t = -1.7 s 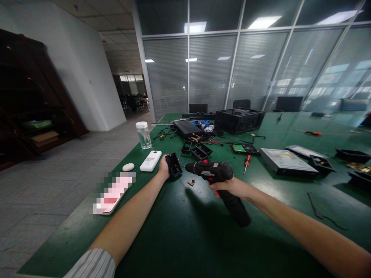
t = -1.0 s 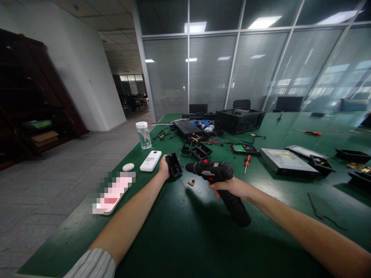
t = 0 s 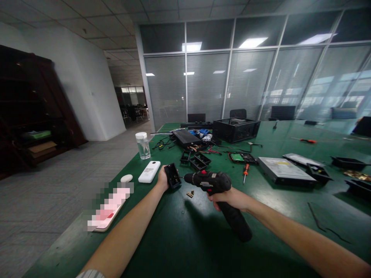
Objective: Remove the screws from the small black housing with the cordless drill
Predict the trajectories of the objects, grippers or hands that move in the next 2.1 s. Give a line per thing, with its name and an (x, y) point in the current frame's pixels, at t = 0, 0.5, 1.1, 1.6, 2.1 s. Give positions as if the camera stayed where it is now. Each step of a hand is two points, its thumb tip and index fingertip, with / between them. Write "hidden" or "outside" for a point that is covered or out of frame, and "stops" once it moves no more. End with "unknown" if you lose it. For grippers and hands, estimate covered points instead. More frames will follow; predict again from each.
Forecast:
black cordless drill: (216, 183) (216, 183) (216, 182) (230, 188) (226, 191)
right hand: (210, 200)/(211, 199) (210, 199)/(210, 198) (211, 200)/(209, 198) (223, 205)/(215, 197) (220, 208)/(217, 207)

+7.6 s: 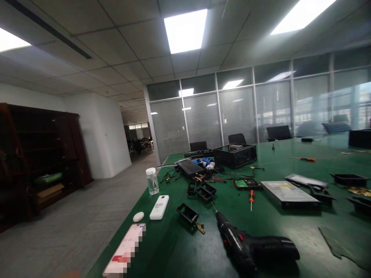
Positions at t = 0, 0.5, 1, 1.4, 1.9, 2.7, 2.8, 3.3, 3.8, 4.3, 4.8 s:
black cordless drill: (243, 246) (243, 246) (243, 246) (238, 243) (239, 221) (248, 210) (248, 211) (246, 209) stops
small black plastic housing: (187, 215) (187, 215) (187, 215) (186, 216) (184, 207) stops

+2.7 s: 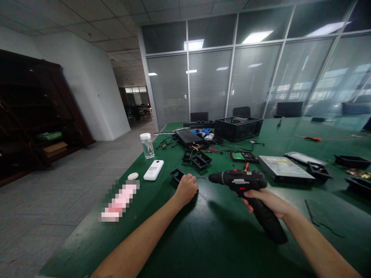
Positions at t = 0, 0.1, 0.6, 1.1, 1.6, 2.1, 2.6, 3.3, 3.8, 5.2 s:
black cordless drill: (246, 183) (246, 183) (246, 182) (244, 183) (243, 183) (244, 182) (242, 185) (241, 188) (237, 190) (237, 191)
small brass screw: hidden hidden (190, 170) (189, 167) (188, 167) (188, 167) (187, 167) (184, 166) (183, 174) hidden
left hand: (198, 189)/(196, 190) (198, 185)/(198, 188) (186, 169)/(186, 168) (183, 168)/(185, 167) (183, 168)/(184, 167) (184, 168)/(184, 166) (184, 168)/(184, 167) (177, 173)/(172, 178) (175, 167)/(172, 167) (175, 172)/(173, 170)
right hand: (244, 194)/(241, 195) (244, 194)/(240, 194) (245, 194)/(234, 193) (242, 195)/(231, 194) (242, 196)/(232, 195) (243, 195)/(232, 194) (241, 197)/(229, 196) (238, 204)/(224, 197) (232, 205)/(225, 208) (233, 206)/(226, 209)

